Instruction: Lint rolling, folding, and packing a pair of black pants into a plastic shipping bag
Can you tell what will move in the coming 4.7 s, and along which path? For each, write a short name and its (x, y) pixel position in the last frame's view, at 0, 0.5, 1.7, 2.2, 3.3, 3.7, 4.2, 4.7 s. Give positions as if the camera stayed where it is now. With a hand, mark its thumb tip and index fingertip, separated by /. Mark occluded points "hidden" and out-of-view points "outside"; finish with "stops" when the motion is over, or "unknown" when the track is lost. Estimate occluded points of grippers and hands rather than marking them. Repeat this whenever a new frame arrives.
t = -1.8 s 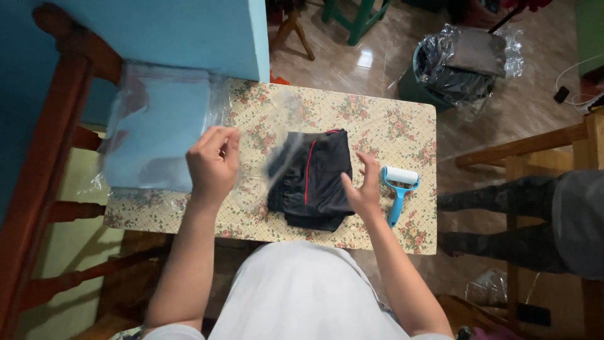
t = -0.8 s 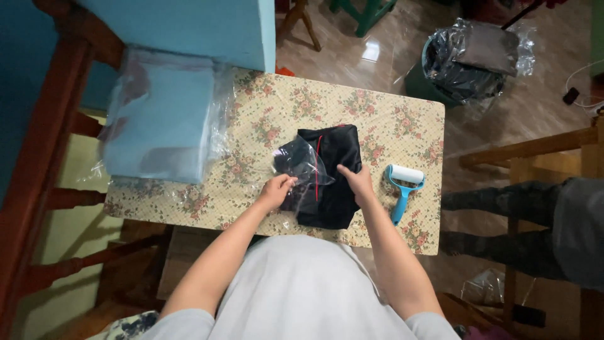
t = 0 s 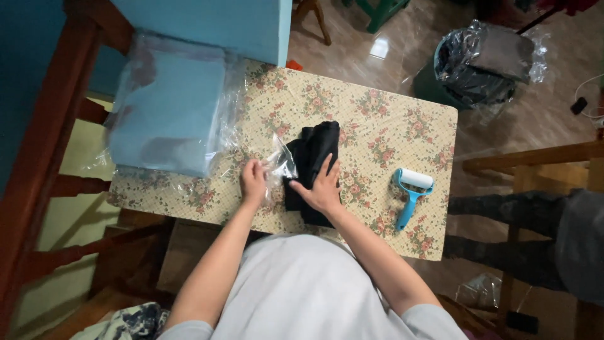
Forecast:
black pants with red stripe: (315, 170) (316, 169) (364, 191) (338, 195) (342, 195) (348, 198) (347, 201) (346, 193)
clear plastic bag: (278, 172) (271, 166) (276, 138) (289, 134) (305, 145) (322, 137) (314, 140) (331, 135)
left hand: (258, 163)/(264, 166) (254, 158)/(260, 160) (297, 168)/(295, 169) (312, 146)/(312, 143) (324, 169)/(330, 158) (313, 156)/(311, 155) (328, 156)/(325, 157) (328, 170)/(329, 171)
right hand: (289, 184)/(331, 154) (302, 190)/(317, 151) (359, 202)/(365, 184) (340, 219)/(348, 197) (341, 208)/(348, 185) (348, 207)/(356, 179) (344, 212)/(349, 188) (346, 198)/(353, 182)

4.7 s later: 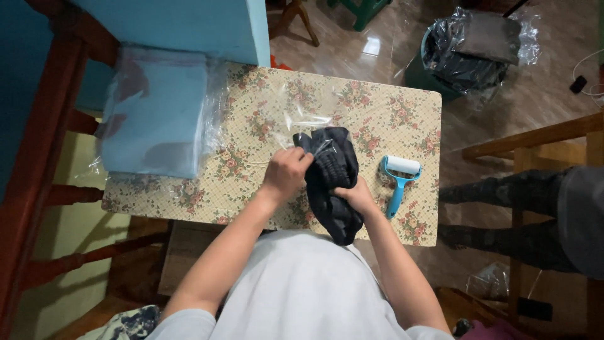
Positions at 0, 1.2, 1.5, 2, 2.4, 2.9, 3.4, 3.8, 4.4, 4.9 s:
black pants with red stripe: (331, 183) (317, 191) (310, 182) (305, 177) (307, 163) (311, 155) stops
clear plastic bag: (308, 125) (303, 159) (296, 158) (297, 159) (302, 152) (310, 153) (316, 151) stops
left hand: (308, 160)/(309, 161) (302, 151)/(305, 162) (285, 150)/(309, 157) (303, 163)/(307, 171) (311, 159)/(310, 165) (309, 162)/(311, 152) (311, 188)/(317, 166) (305, 195)/(314, 170) (303, 197)/(313, 175) (310, 193)/(321, 177)
right hand: (330, 187)/(338, 172) (328, 174)/(328, 174) (335, 188)/(336, 162) (320, 203)/(314, 172) (328, 194)/(318, 162) (325, 197)/(316, 173) (318, 199)/(335, 168) (334, 206)/(337, 182) (313, 220)/(322, 191) (307, 192)/(308, 168)

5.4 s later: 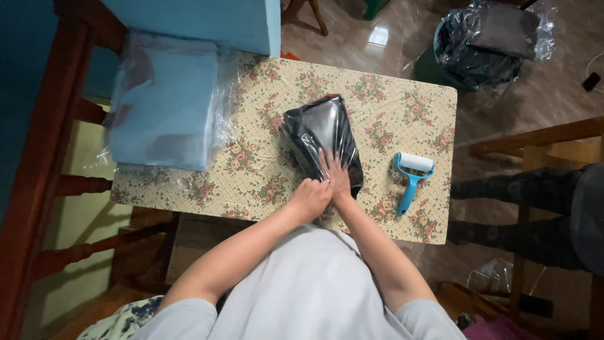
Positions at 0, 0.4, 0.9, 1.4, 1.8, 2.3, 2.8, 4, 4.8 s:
black pants with red stripe: (323, 145) (322, 143) (314, 140) (328, 137) (325, 151) (331, 146) (341, 143) (341, 143) (328, 140)
clear plastic bag: (323, 145) (322, 143) (314, 140) (330, 139) (325, 151) (331, 146) (341, 145) (342, 143) (328, 139)
left hand: (326, 196)/(334, 184) (325, 192)/(330, 179) (332, 193)/(338, 180) (280, 146)/(278, 152) (313, 157)/(305, 165) (332, 156)/(320, 167) (328, 185)/(302, 157) (332, 175)/(333, 169) (322, 179)/(321, 179)
right hand: (325, 173)/(321, 150) (319, 180)/(317, 155) (320, 172)/(308, 150) (349, 154)/(342, 146) (345, 167)/(341, 169) (335, 160)/(340, 160) (338, 182)/(329, 161) (331, 150)/(339, 133) (305, 151)/(308, 130)

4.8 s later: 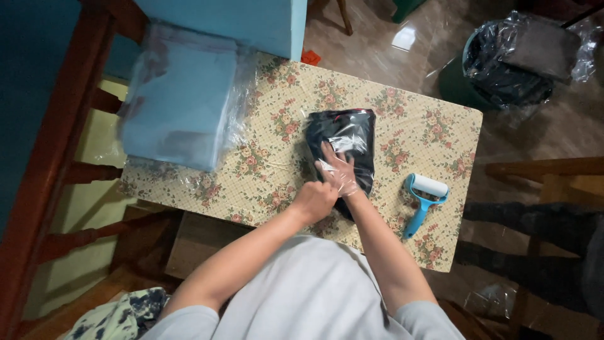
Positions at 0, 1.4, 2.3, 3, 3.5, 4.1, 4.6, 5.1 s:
clear plastic bag: (341, 156) (340, 170) (336, 161) (335, 161) (336, 161) (335, 160) (335, 160) (336, 154)
left hand: (330, 196)/(329, 196) (326, 218)/(331, 199) (292, 207)/(304, 184) (315, 199)/(320, 190) (317, 193)/(313, 198) (309, 195)/(307, 198) (318, 193)/(316, 195) (332, 191)/(328, 194)
right hand: (316, 164)/(321, 143) (337, 214)/(354, 181) (337, 216)/(323, 193) (343, 223)/(332, 203) (347, 212)/(368, 190) (363, 207)/(368, 198) (346, 210)/(361, 185) (351, 194)/(353, 194)

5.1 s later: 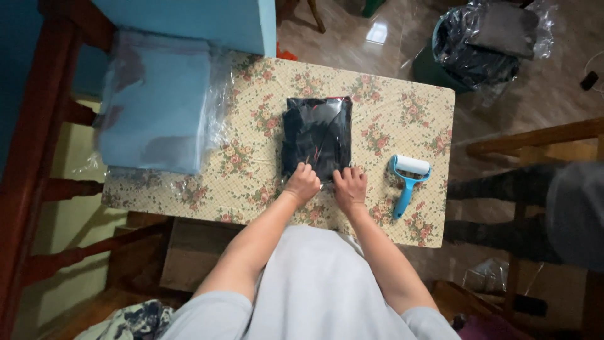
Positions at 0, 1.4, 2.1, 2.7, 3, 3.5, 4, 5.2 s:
left hand: (318, 179)/(314, 183) (314, 186)/(310, 186) (312, 179)/(311, 179) (314, 182)/(315, 178) (318, 193)/(309, 184) (295, 172)/(279, 157) (293, 182)/(277, 161) (285, 213)/(297, 185)
right hand: (336, 179)/(338, 179) (306, 180)/(311, 156) (306, 157)/(304, 146) (292, 154)/(300, 139) (295, 157)/(301, 135) (296, 180)/(295, 154) (294, 187)/(297, 156) (359, 203)/(364, 187)

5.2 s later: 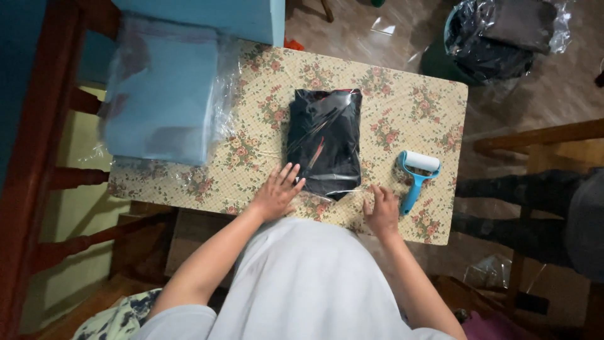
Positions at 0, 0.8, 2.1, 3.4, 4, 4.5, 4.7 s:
black pants with red stripe: (324, 142) (324, 138) (325, 141) (322, 156) (322, 154) stops
clear plastic bag: (324, 145) (324, 141) (325, 144) (322, 158) (322, 156) stops
left hand: (291, 209)/(305, 181) (297, 188)/(303, 176) (295, 194)/(294, 190) (294, 205)/(295, 202) (292, 204)/(289, 203) (292, 187)/(291, 189) (293, 186)/(291, 188)
right hand: (366, 201)/(372, 184) (343, 185)/(360, 156) (364, 194)/(358, 186) (341, 215)/(339, 192) (338, 216)/(341, 195) (355, 197)/(355, 195) (355, 191)/(356, 190)

